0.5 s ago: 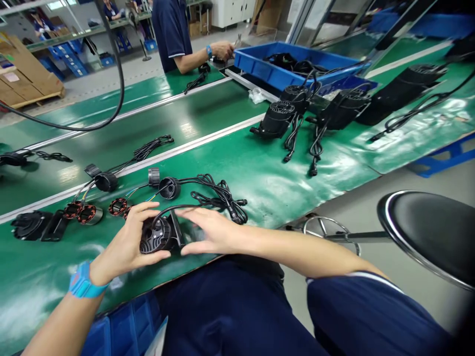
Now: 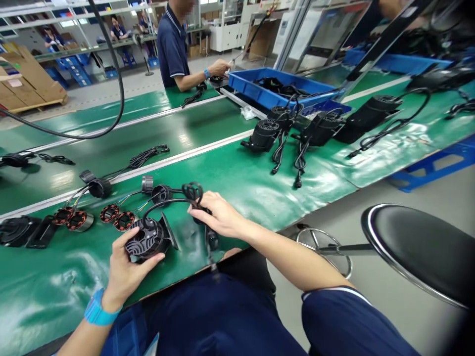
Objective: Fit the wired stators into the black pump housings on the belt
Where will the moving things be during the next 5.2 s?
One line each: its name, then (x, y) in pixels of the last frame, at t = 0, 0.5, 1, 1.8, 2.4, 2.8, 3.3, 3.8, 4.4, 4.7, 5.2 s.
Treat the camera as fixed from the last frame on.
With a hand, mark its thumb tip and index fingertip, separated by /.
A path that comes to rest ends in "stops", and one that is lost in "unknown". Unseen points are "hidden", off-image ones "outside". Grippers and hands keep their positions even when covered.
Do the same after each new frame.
assembled black pump with cord: (148, 239) (206, 146) (224, 141) stops
black pump housing: (24, 232) (24, 232) (24, 232) (24, 232) (24, 232) (24, 232) (39, 250) (54, 252) (128, 242) stops
wired stator with black cap: (125, 222) (125, 222) (125, 222) (125, 222) (125, 222) (125, 223) (127, 225) (124, 233) (124, 235) (136, 235) (132, 240)
left hand: (156, 246)/(134, 226) (222, 161)/(201, 132) (232, 151)/(218, 132) (228, 156)/(218, 131) (92, 237)/(83, 232) (10, 233)/outside (57, 249)/(12, 247) (68, 254)/(46, 260) (148, 247)/(118, 226) (155, 244)/(121, 229) (149, 243)/(113, 236)
right hand: (190, 211)/(191, 213) (253, 153)/(248, 153) (239, 167)/(240, 153) (241, 162)/(244, 153) (159, 216)/(154, 206) (149, 220)/(144, 212) (146, 220)/(131, 223) (135, 241)/(136, 236) (131, 247)/(117, 224) (131, 255)/(133, 224) (139, 275)/(128, 230)

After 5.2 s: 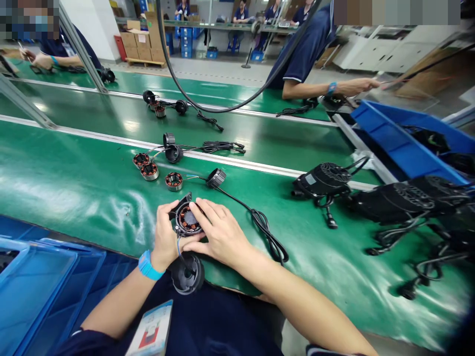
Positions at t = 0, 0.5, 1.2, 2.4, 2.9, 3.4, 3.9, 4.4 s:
black pump housing: (186, 218) (189, 220) (199, 228) (203, 241) (199, 244) (194, 244) (185, 237) (222, 222)
wired stator with black cap: (190, 219) (193, 221) (204, 231) (209, 225) (200, 239) (193, 241) (183, 235) (223, 217)
left hand: (201, 232)/(177, 204) (204, 233)/(181, 200) (213, 243)/(203, 235) (191, 256)/(196, 245) (195, 258)/(192, 199) (211, 257)/(215, 223) (212, 256)/(203, 233) (261, 254)/(258, 217)
right hand: (183, 254)/(191, 208) (189, 247)/(192, 221) (240, 311)/(277, 236) (208, 251)/(204, 204) (210, 271)/(188, 223) (208, 273)/(201, 213) (248, 235)/(253, 227) (325, 267)/(326, 254)

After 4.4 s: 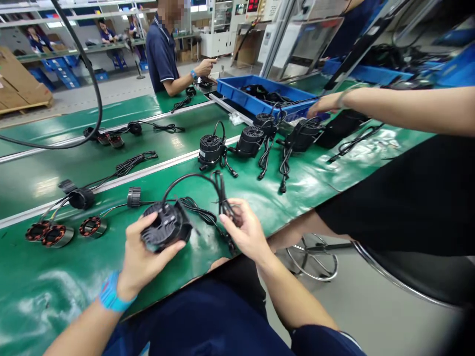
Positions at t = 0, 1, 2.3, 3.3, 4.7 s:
black pump housing: (166, 228) (236, 179) (233, 178) stops
wired stator with black cap: (161, 225) (238, 172) (233, 172) stops
wired stator with black cap: (117, 141) (117, 141) (117, 141) (159, 134) (115, 207)
wired stator with black cap: (103, 138) (103, 138) (103, 138) (149, 133) (108, 195)
left hand: (178, 240)/(153, 216) (235, 192)/(239, 168) (230, 190)/(226, 162) (165, 137)/(157, 131) (114, 206)/(113, 210)
right hand: (220, 215)/(222, 204) (250, 191)/(254, 182) (250, 191)/(256, 182) unknown

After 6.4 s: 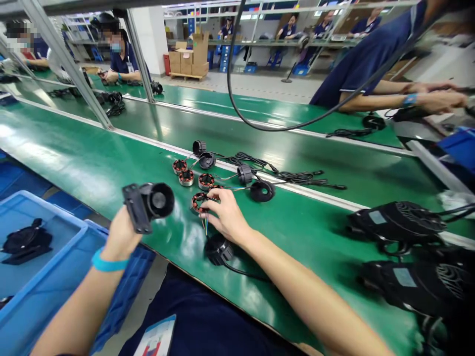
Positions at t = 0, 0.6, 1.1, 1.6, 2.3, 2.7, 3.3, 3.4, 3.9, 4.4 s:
wired stator with black cap: (200, 204) (260, 243) (259, 249) (261, 251) (259, 238) (256, 232) (225, 211) (244, 228) (240, 245) (249, 238)
black pump housing: (149, 204) (232, 229) (234, 234) (247, 240) (269, 237) (269, 236) (260, 223) (266, 235) (250, 246) (251, 252)
left hand: (144, 206)/(144, 193) (225, 224)/(226, 221) (236, 234)/(234, 236) (248, 235)/(246, 242) (241, 254)/(246, 260) (274, 256)/(264, 215) (250, 239)/(243, 231) (258, 248)/(247, 241) (251, 260)/(245, 239) (246, 270)/(239, 259)
right hand: (201, 213)/(200, 208) (266, 266)/(267, 254) (253, 271)/(276, 234) (249, 271)/(276, 239) (255, 256)/(285, 225) (256, 253)/(279, 222) (242, 328)/(287, 242) (276, 303)/(325, 241) (271, 232)/(286, 206) (263, 258)/(252, 217)

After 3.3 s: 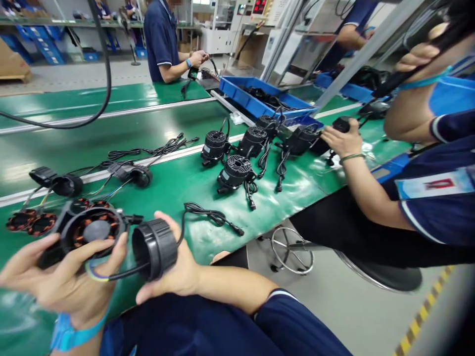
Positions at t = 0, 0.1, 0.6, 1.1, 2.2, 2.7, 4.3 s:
wired stator with black cap: (95, 232) (120, 231) (135, 242) (138, 229) (130, 238) (132, 239) (284, 238)
black pump housing: (93, 231) (118, 231) (136, 242) (142, 246) (129, 245) (136, 239) (279, 242)
left hand: (125, 239)/(111, 240) (136, 240)/(123, 243) (149, 248)/(131, 239) (145, 263)/(139, 259) (98, 270)/(93, 233) (145, 248)/(137, 208) (263, 257)/(266, 224)
right hand: (134, 329)/(152, 215) (124, 291)/(158, 198) (143, 216)/(146, 184) (145, 242)/(118, 218) (142, 261)/(115, 225) (146, 264)/(133, 213) (301, 248)/(286, 240)

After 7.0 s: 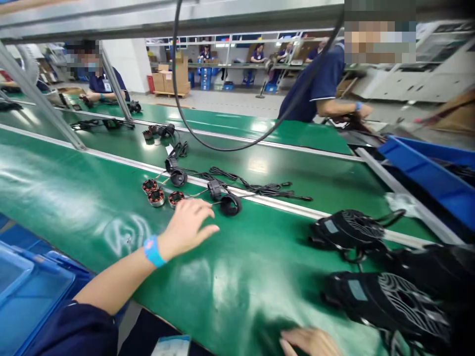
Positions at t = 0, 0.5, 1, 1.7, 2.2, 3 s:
wired stator with black cap: (182, 217) (177, 218) (151, 236) (145, 225) stops
wired stator with black cap: (176, 200) (166, 206) (146, 218) (138, 210) stops
wired stator with black cap: (156, 198) (156, 198) (156, 198) (158, 197) (155, 215) (159, 228)
wired stator with black cap: (150, 186) (150, 186) (150, 186) (151, 185) (153, 198) (158, 205)
left hand: (219, 236)/(214, 225) (179, 236)/(178, 221) (154, 255)/(151, 245) (153, 195)/(152, 185) (151, 210)/(153, 199) (155, 222)/(160, 210)

